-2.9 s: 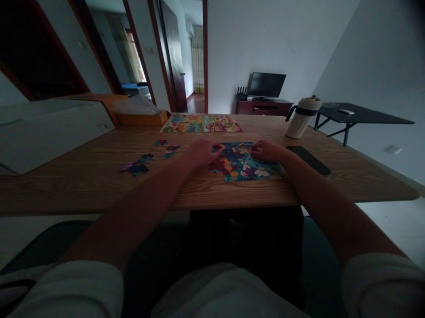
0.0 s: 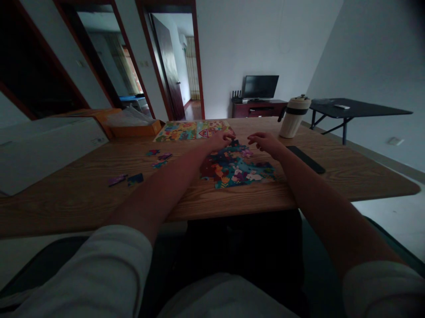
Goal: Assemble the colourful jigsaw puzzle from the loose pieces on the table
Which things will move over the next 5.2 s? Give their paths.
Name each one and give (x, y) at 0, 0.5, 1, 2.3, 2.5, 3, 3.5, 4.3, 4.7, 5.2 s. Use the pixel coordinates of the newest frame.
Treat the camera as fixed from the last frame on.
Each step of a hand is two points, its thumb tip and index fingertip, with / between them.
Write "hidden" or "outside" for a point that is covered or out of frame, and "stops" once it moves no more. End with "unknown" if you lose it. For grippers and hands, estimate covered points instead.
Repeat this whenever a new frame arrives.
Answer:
blue patterned puzzle piece: (235, 142) (240, 150) (241, 151) (239, 152) (240, 153) (240, 152) (241, 153) hidden hidden hidden
pink-purple puzzle piece: (118, 180) (118, 180) (118, 180) (118, 180) (118, 180) (118, 180) (118, 180) (118, 180) (118, 180) (125, 176)
left hand: (230, 144)/(235, 140) (235, 158)/(236, 151) (237, 154)/(238, 154) (237, 156)/(239, 154) (236, 156)/(241, 155) (236, 156)/(241, 155) (239, 157)/(243, 154) (214, 127)/(215, 123) (121, 169)/(120, 163) (127, 178)/(131, 164)
right hand: (249, 140)/(247, 141) (251, 144)/(248, 145) (250, 147)/(247, 147) (244, 160)/(240, 158) (244, 158)/(241, 158) (245, 157)/(243, 157) (248, 158)/(249, 158) (254, 152)/(254, 156) stops

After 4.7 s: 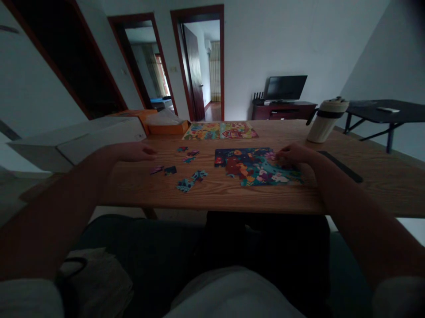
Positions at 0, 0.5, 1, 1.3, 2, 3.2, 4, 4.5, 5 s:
pink-purple puzzle piece: (157, 170) (162, 165) (262, 142) (281, 143) (278, 154) (274, 155) stops
teal and pink puzzle piece: (189, 160) (189, 160) (189, 160) (189, 160) (189, 160) (189, 160) (189, 158) (229, 146) (275, 142)
left hand: (159, 160)/(157, 155) (164, 167)/(165, 157) (261, 150)/(258, 144) (238, 153)/(236, 147) (226, 159)/(225, 156) unknown
right hand: (276, 157)/(279, 160) (276, 156)/(277, 160) (258, 147)/(257, 150) (278, 145)/(280, 147) (279, 153)/(280, 148) (284, 152)/(281, 150) (285, 152)/(282, 150) (267, 142)/(262, 142) (278, 145)/(276, 146)

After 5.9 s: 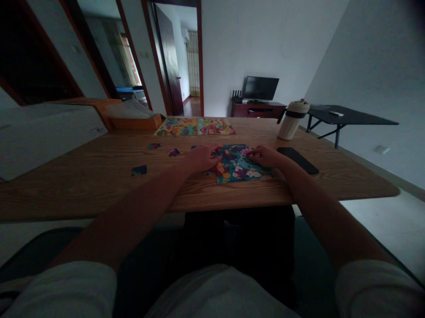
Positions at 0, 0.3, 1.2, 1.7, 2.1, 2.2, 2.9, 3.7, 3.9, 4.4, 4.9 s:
dark purple puzzle piece: (174, 153) (174, 153) (174, 153) (174, 153) (172, 152) (172, 153) (171, 152) (209, 142) (238, 141) (262, 154) (261, 155)
left hand: (220, 158)/(223, 149) (220, 158)/(223, 152) (191, 138)/(192, 134) (162, 159)/(161, 155) (179, 157)/(180, 144) (180, 157)/(179, 146) (176, 160)/(183, 148) (204, 150)/(210, 146) (194, 145)/(200, 138) (189, 146)/(193, 141) (189, 146)/(193, 141)
right hand: (250, 158)/(245, 158) (250, 158)/(245, 157) (262, 145)/(258, 142) (261, 148)/(257, 145) (259, 149)/(256, 145) (259, 148)/(255, 145) (257, 149)/(254, 148) (219, 144)/(217, 143) (244, 141)/(242, 138) (265, 149)/(260, 152) (263, 152)/(259, 151)

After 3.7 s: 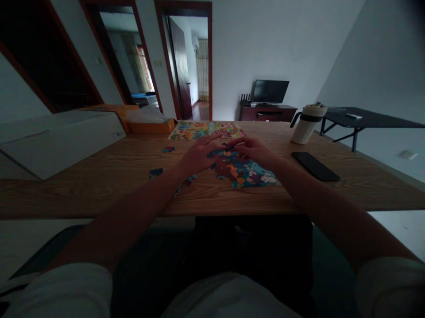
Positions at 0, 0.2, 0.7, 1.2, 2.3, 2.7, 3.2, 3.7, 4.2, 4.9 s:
dark purple puzzle piece: (228, 147) (253, 145) (276, 158) (274, 159) (273, 161) (272, 162) (274, 162) (273, 163) (274, 163) hidden
left hand: (217, 154)/(224, 150) (208, 149)/(213, 141) (203, 149)/(207, 145) (202, 149)/(206, 145) (201, 148)/(205, 143) (201, 148)/(205, 144) (201, 148)/(205, 144) (201, 149)/(205, 145) (176, 163)/(178, 157) (173, 199)/(179, 192)
right hand: (233, 148)/(231, 147) (258, 145)/(256, 142) (279, 154)/(274, 156) (277, 156)/(272, 155) (269, 161)/(266, 162) (269, 160)/(266, 160) (269, 162)/(266, 161) (269, 162)/(265, 159) (271, 163)/(267, 162) (271, 163)/(269, 158)

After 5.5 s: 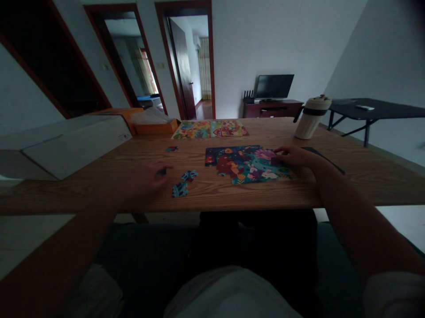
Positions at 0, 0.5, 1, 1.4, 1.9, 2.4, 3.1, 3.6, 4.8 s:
dark blue corner puzzle piece: (161, 171) (161, 172) (232, 137) (267, 142) (269, 147) (267, 148) stops
light blue floral puzzle piece: (189, 176) (189, 176) (189, 176) (189, 176) (189, 176) (189, 176) (189, 176) (189, 176) (208, 175)
right hand: (273, 158)/(272, 155) (275, 157)/(273, 154) (237, 140)/(233, 139) (267, 143)/(268, 136) (268, 146)/(267, 143) (265, 148)/(263, 148) (267, 150)/(263, 149) (273, 145)/(269, 145) (271, 147)/(268, 146)

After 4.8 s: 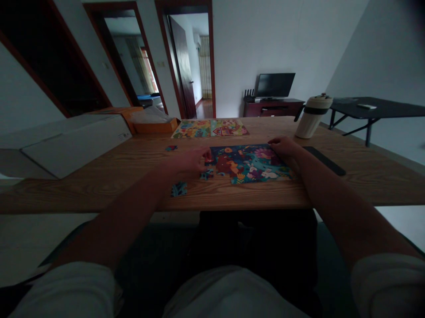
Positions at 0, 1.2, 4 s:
light blue floral puzzle piece: (207, 174) (222, 180) hidden
teal and red puzzle piece: (171, 148) (171, 148) (210, 163)
left hand: (208, 171)/(209, 160) (220, 187)/(221, 177) (205, 165)/(209, 168)

